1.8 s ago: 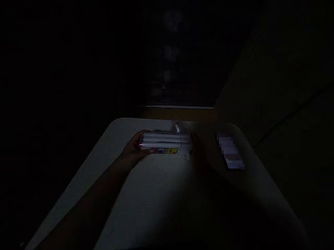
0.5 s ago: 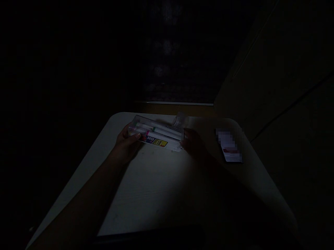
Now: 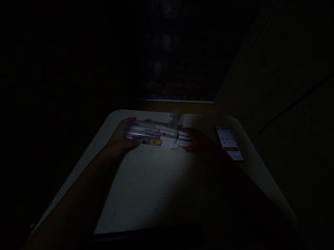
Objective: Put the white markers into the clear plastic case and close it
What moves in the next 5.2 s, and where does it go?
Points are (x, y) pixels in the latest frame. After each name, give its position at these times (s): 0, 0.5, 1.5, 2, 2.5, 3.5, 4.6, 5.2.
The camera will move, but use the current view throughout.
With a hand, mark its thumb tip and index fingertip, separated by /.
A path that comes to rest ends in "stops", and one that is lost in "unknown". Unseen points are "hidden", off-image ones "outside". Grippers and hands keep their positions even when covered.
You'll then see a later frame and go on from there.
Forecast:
bunch of white markers with colored caps: (176, 137) (192, 141) (188, 145) (190, 147) (192, 149) (199, 160) stops
left hand: (143, 142)/(135, 121) (139, 141)/(133, 124) (138, 141)/(132, 124) (139, 141)/(133, 123) (141, 139)/(134, 120) (143, 143)/(138, 127) stops
right hand: (184, 147)/(180, 129) (198, 147)/(193, 135) (180, 161)/(183, 132) (176, 158)/(180, 133) (179, 164)/(178, 133) (176, 148)/(174, 143) (197, 146)/(195, 142) (189, 145)/(191, 127)

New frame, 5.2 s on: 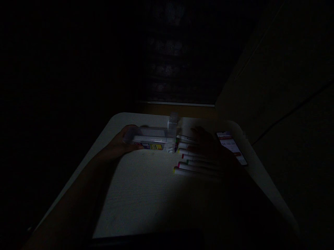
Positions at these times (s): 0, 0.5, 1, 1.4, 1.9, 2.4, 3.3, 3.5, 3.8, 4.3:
clear plastic case with hinged lid: (151, 138) (150, 138) (148, 137) (148, 137) (147, 135) (146, 134) (142, 129) stops
left hand: (142, 146)/(138, 130) (142, 146)/(138, 129) (140, 144)/(136, 130) (140, 145)/(136, 127) (140, 143)/(136, 123) (139, 144)/(135, 127) (137, 139)/(129, 125) (137, 138)/(129, 126) (137, 139)/(128, 126) (138, 142)/(130, 128)
right hand: (189, 148)/(191, 130) (183, 151)/(184, 136) (174, 152)/(167, 143) (173, 152)/(168, 145) (184, 141)/(178, 138) (189, 141)/(183, 134) (204, 127)/(204, 122) (201, 131)/(201, 125) (196, 134)/(196, 128) (182, 149)/(183, 136)

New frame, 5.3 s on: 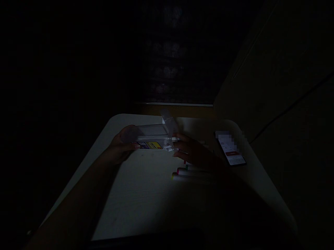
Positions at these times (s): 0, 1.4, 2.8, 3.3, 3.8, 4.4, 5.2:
clear plastic case with hinged lid: (148, 137) (150, 138) (145, 130) (146, 130) (148, 132) (151, 136) (141, 120)
white marker with light blue cap: hidden (175, 140) (190, 134) (187, 136) hidden hidden (191, 133)
left hand: (140, 146)/(137, 126) (141, 146)/(138, 131) (136, 138)/(131, 122) (137, 138)/(132, 123) (137, 140)/(134, 123) (140, 144)/(139, 129) (131, 134)/(129, 127)
right hand: (174, 155)/(169, 150) (190, 146)/(180, 139) (194, 139)/(195, 131) (187, 139)/(181, 133) (176, 152)/(168, 134) (174, 153)/(172, 149) (199, 132)/(200, 126)

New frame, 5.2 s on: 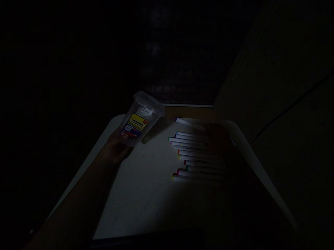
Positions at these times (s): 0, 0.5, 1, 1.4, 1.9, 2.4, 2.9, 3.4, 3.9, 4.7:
clear plastic case with hinged lid: (141, 120) (124, 111) (139, 120) (149, 127) (150, 127) (150, 129) (150, 129) (149, 128) (150, 130) (145, 125)
white marker with dark blue cap: (191, 124) (191, 127) (190, 129) (194, 129) (194, 129) (194, 129) (194, 129) (184, 128) (185, 130) (190, 114)

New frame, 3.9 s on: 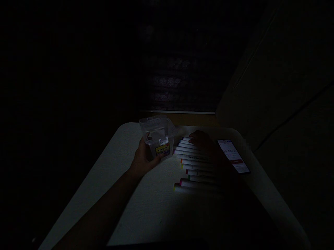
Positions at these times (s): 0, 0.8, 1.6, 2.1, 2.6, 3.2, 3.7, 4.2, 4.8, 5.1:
clear plastic case with hinged lid: (158, 140) (154, 134) (154, 133) (155, 134) stops
white marker with dark blue cap: (190, 140) (196, 126) (195, 131) (177, 144) (175, 144) (176, 141) (172, 142) (167, 141) stops
right hand: (186, 140)/(187, 133) (192, 129)/(191, 122) (200, 133)/(204, 124) (184, 147)/(176, 142) (189, 144)/(181, 142) (189, 142)/(183, 140) (189, 141)/(184, 140) (191, 141)/(187, 140) (187, 145)/(187, 138) (189, 144)/(189, 138)

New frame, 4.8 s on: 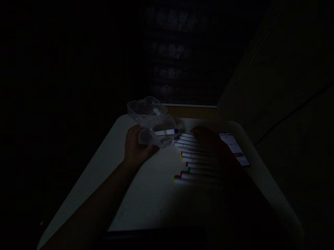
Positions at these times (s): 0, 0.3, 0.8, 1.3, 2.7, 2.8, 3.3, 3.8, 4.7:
white marker with light blue cap: (190, 135) (190, 135) (193, 121) (201, 117) (198, 121) (196, 121) (184, 125) (178, 129) (175, 131)
right hand: (186, 137)/(186, 130) (189, 136)/(188, 130) (195, 126)/(194, 119) (200, 123)/(201, 96) (205, 114)/(214, 99) (202, 117)/(210, 101) (195, 123)/(193, 111) (191, 128)/(187, 123) (191, 131)/(185, 125)

